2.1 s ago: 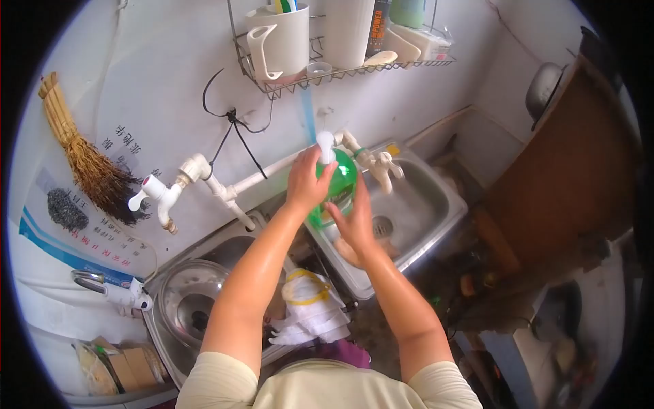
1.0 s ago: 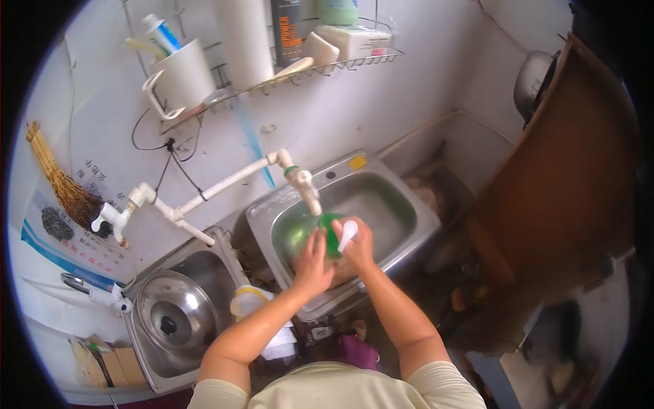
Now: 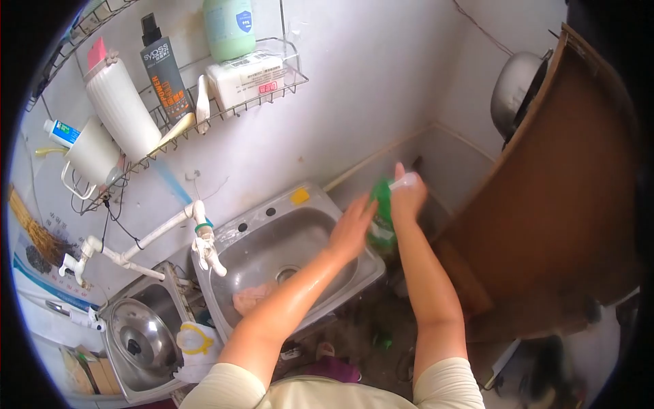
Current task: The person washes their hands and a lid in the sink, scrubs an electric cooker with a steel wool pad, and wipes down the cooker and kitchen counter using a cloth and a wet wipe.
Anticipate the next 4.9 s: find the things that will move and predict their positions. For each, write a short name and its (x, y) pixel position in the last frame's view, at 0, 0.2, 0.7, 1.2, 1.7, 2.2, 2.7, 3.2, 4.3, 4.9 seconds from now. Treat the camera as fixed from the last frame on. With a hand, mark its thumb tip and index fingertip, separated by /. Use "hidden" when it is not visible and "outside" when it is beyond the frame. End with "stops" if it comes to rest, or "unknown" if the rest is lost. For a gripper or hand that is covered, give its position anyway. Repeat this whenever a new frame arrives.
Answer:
left hand: (364, 224)/(374, 201) (350, 238)/(357, 217) (336, 269)/(344, 250) (263, 334)/(276, 322) (162, 368)/(160, 367) (113, 348)/(119, 346) (101, 313)/(104, 314) (111, 323)/(115, 322) (104, 315)/(107, 319) (117, 333)/(122, 334)
right hand: (399, 164)/(403, 185) (383, 174)/(388, 186) (381, 205)/(399, 188) (285, 318)/(293, 298) (151, 365)/(152, 361) (140, 363)/(140, 359) (114, 344)/(117, 345) (111, 333)/(112, 332) (112, 328)/(106, 321) (130, 328)/(130, 311)

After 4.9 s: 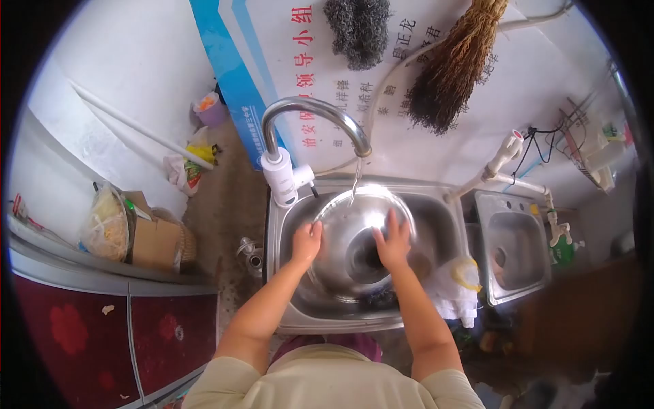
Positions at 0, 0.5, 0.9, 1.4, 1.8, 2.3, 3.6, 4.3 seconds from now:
steel wok lid with glass center: (360, 243) (356, 239) (351, 227) (374, 245) (380, 258) (370, 239) (390, 259) (413, 257)
left hand: (319, 222)/(314, 225) (334, 218)/(326, 231) (329, 215)/(322, 224) (383, 290)/(395, 270) (334, 254)/(335, 230) (419, 262)/(430, 238) (314, 233)/(307, 214) (325, 222)/(320, 207)
right hand: (375, 230)/(389, 210) (374, 206)/(394, 188) (390, 216)/(386, 218) (414, 254)/(412, 254) (431, 284)/(429, 269) (409, 284)/(412, 261) (446, 280)/(445, 263) (447, 297)/(458, 273)

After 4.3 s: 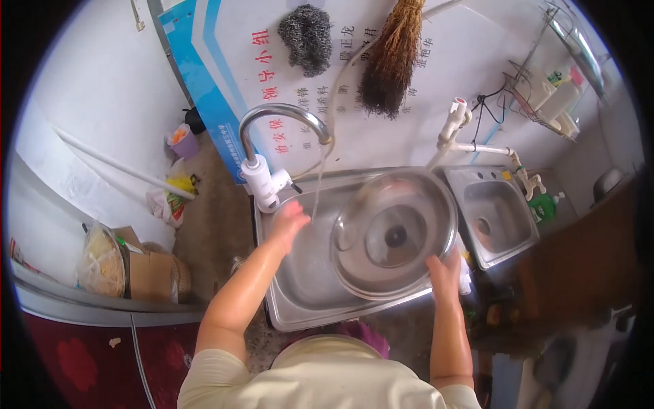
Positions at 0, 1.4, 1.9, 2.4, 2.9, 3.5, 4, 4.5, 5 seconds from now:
steel wok lid with glass center: (394, 234) (290, 246) (258, 247) (301, 290) outside outside outside outside hidden
steel wool pad: hidden (404, 213) (350, 258) (345, 327) outside hidden hidden hidden hidden
left hand: (307, 216)/(301, 206) (287, 303)/(253, 263) (245, 311)/(222, 268) (260, 343)/(238, 296) outside outside outside unknown
right hand: (432, 260)/(437, 237) (398, 226)/(392, 207) (344, 258)/(348, 246) (331, 325)/(337, 311) outside unknown

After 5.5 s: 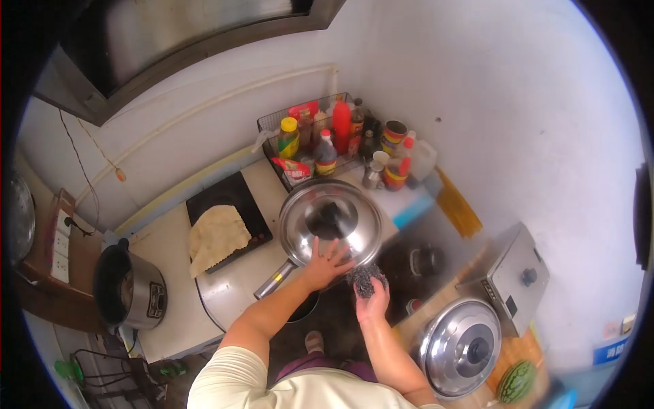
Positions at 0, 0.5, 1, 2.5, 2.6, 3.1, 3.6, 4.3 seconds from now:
steel wool pad: (366, 279) (351, 293) (283, 343) hidden (137, 277) (135, 291) (137, 273) (131, 293)
electric cooker: (130, 287) (130, 287) (130, 287) (120, 283) (121, 283) (123, 280) stops
left hand: (338, 271)/(352, 260) (326, 279)/(337, 261) (248, 353)/(245, 340) (126, 291)/(128, 300) (127, 293)/(129, 302) (124, 283)/(129, 296) (125, 280)/(128, 293) (123, 274)/(127, 288)
right hand: (372, 278)/(378, 271) (357, 290)/(362, 282) (286, 334)/(284, 328) (135, 276)/(134, 267) (137, 275)/(136, 267) (135, 294)/(130, 286) (136, 270)/(135, 267) (130, 291)/(129, 289)

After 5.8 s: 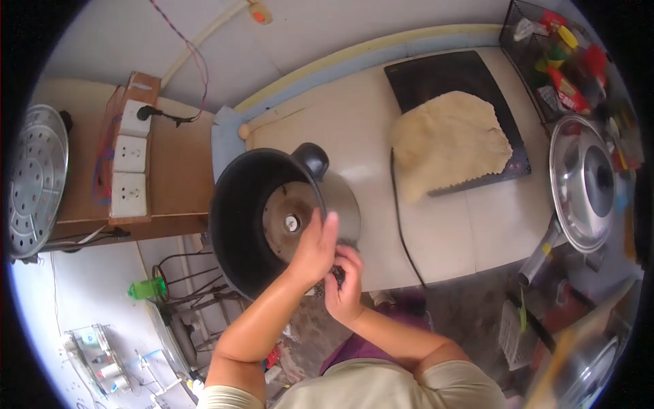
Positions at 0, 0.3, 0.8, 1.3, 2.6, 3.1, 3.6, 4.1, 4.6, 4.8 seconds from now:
steel wool pad: (333, 276) (347, 189) (329, 218) hidden hidden hidden (360, 248) (352, 267) (389, 229) (321, 256)
electric cooker: (283, 222) (283, 221) (281, 224) (285, 228) (294, 249) (280, 249) (281, 245) (283, 246) (279, 247) (276, 248)
left hand: (333, 227)/(330, 218) (341, 236)/(332, 218) (324, 262)/(327, 235) (328, 272)/(332, 244) (349, 291)/(338, 256) (337, 307)/(330, 278) (329, 297)/(334, 278) (332, 296)/(333, 285) (339, 308)/(330, 276) (296, 305)/(293, 277)
right hand: (326, 272)/(332, 260) (348, 184)/(345, 179) (335, 209)/(332, 187) (326, 169)/(315, 163) (357, 281)/(362, 255) (343, 246)/(354, 236) (349, 242)/(363, 232) (348, 266)/(360, 249) (393, 204)/(383, 192) (325, 230)/(300, 224)

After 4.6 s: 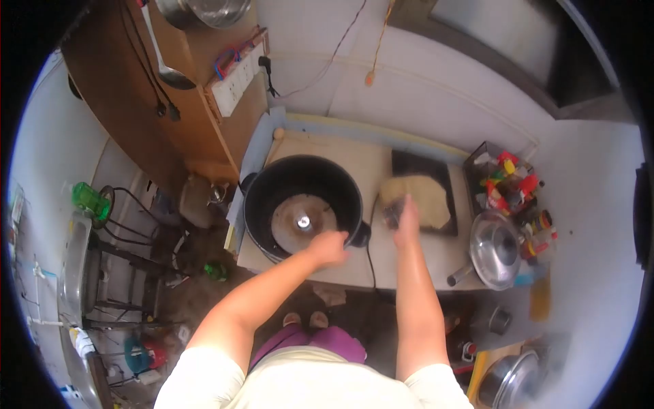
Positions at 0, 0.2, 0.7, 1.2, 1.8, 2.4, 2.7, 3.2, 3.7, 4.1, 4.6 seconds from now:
steel wool pad: (394, 212) (387, 191) (185, 201) (104, 212) (69, 210) (68, 202) (68, 204) (70, 208) (108, 206) (244, 292) (331, 290)
left hand: (348, 254)/(343, 234) (344, 225)/(339, 213) (167, 214)/(167, 202) (88, 224)/(99, 224) (64, 211)/(67, 208) (65, 202)/(68, 200) (65, 203)/(68, 201) (66, 208)/(68, 206) (103, 194)/(112, 199) (251, 270)/(262, 260) (322, 271)/(333, 250)
right hand: (405, 196)/(397, 193) (404, 175)/(386, 173) (191, 184)/(179, 186) (105, 196)/(103, 201) (58, 180)/(62, 179) (70, 182)/(71, 178) (73, 182)/(73, 178) (64, 177)/(66, 172) (104, 207)/(113, 199) (222, 289)/(238, 281) (336, 291)/(351, 292)

